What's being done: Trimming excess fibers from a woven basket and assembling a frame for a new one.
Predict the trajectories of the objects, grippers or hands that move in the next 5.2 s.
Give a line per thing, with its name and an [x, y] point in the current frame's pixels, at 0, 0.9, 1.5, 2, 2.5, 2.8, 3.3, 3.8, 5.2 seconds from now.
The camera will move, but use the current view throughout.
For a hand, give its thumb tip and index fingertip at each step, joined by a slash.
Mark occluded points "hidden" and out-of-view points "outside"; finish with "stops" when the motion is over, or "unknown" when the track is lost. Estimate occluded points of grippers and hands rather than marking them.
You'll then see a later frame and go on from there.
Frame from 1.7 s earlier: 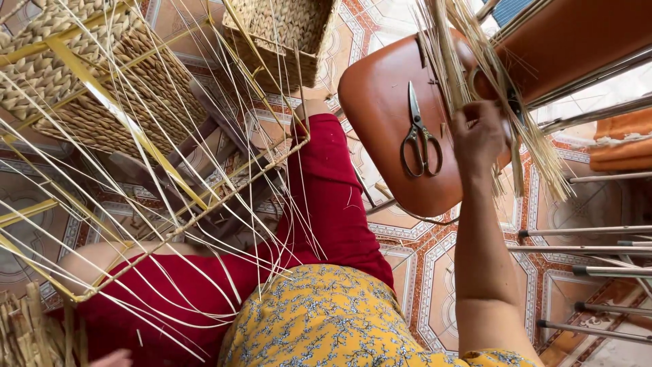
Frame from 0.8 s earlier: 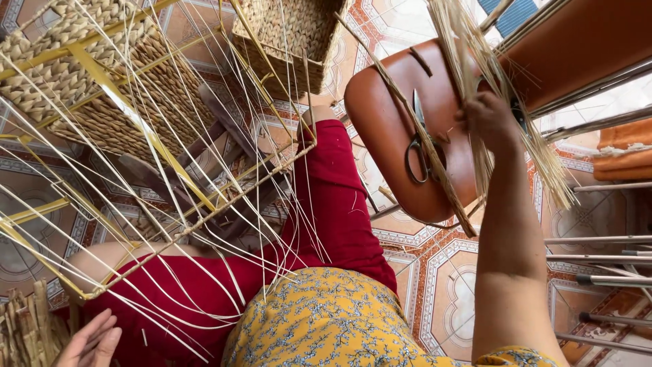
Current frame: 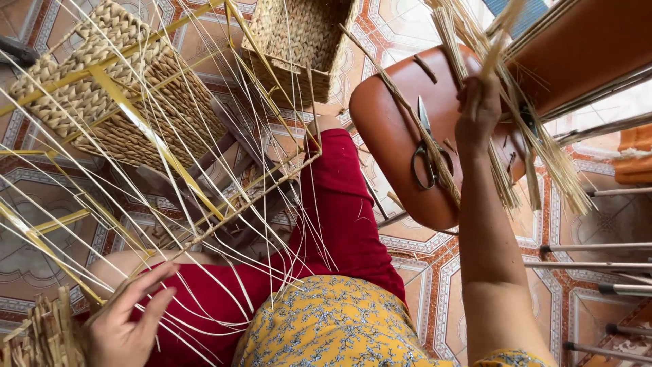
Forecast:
bundle of thin pale reeds: [491, 56] [251, 127] [268, 146] [282, 172] [231, 205] [37, 364] [32, 321] [10, 282] hidden
left hand: [173, 290]/[171, 267] [272, 197]/[286, 219] [247, 239]/[264, 256] [246, 266]/[261, 277] [195, 317]/[210, 327] outside [64, 345]/[103, 344] [81, 309]/[112, 304] unknown
right hand: [468, 82]/[457, 84] [326, 176]/[314, 166] [338, 120]/[338, 134] [324, 198]/[308, 171] [466, 127]/[467, 114] [519, 131]/[519, 116] [466, 167]/[458, 160] [373, 172]/[367, 171] [362, 139]/[364, 139]

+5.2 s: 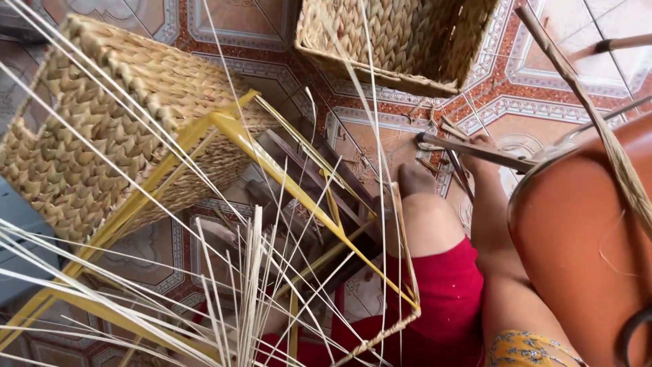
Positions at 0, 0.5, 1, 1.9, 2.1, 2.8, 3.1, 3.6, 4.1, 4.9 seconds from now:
yellow metal basket frame with strings: [234, 240] [234, 240] [234, 240] [235, 287] [218, 310] [181, 344] outside stops
bundle of thin pale reeds: hidden hidden [274, 297] [271, 301] [264, 307] [183, 343] outside outside outside outside
right hand: [464, 150]/[466, 148] [478, 175]/[480, 175] [469, 216]/[467, 213] [400, 280]/[403, 268] [394, 285]/[389, 279] [423, 251]/[431, 245] outside outside outside outside

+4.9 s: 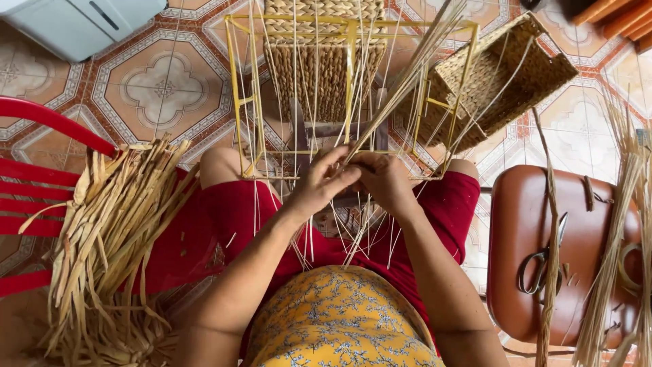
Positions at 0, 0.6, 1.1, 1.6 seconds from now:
bundle of thin pale reeds: [399, 87] [365, 83] [340, 80] [342, 85]
left hand: [352, 171]/[356, 149] [346, 153]/[348, 150] [349, 159]/[349, 153] [341, 145]/[338, 134]
right hand: [351, 168]/[346, 169] [364, 160]/[365, 164] [363, 147]/[369, 143] [374, 163]/[375, 151]

